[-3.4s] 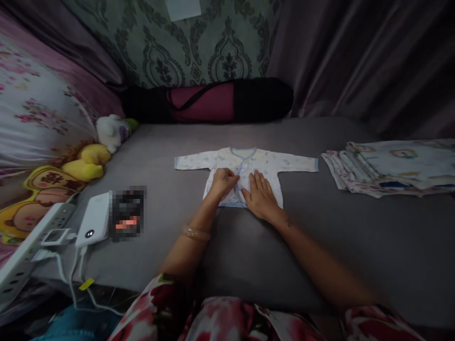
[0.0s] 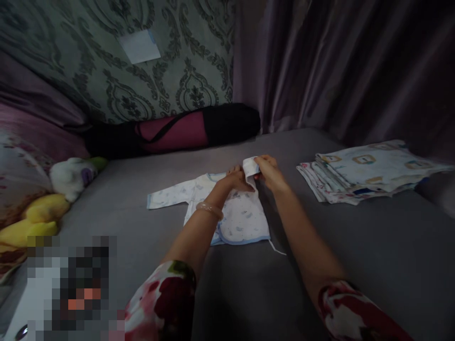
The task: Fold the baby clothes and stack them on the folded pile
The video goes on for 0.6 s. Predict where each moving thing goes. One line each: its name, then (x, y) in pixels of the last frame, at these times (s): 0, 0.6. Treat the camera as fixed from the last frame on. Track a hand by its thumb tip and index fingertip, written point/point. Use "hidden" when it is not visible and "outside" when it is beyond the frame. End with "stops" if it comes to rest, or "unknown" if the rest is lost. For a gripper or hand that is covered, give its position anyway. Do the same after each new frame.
left hand: (254, 192)/(249, 174) (224, 172)/(225, 178)
right hand: (253, 160)/(253, 160) (243, 160)/(239, 166)

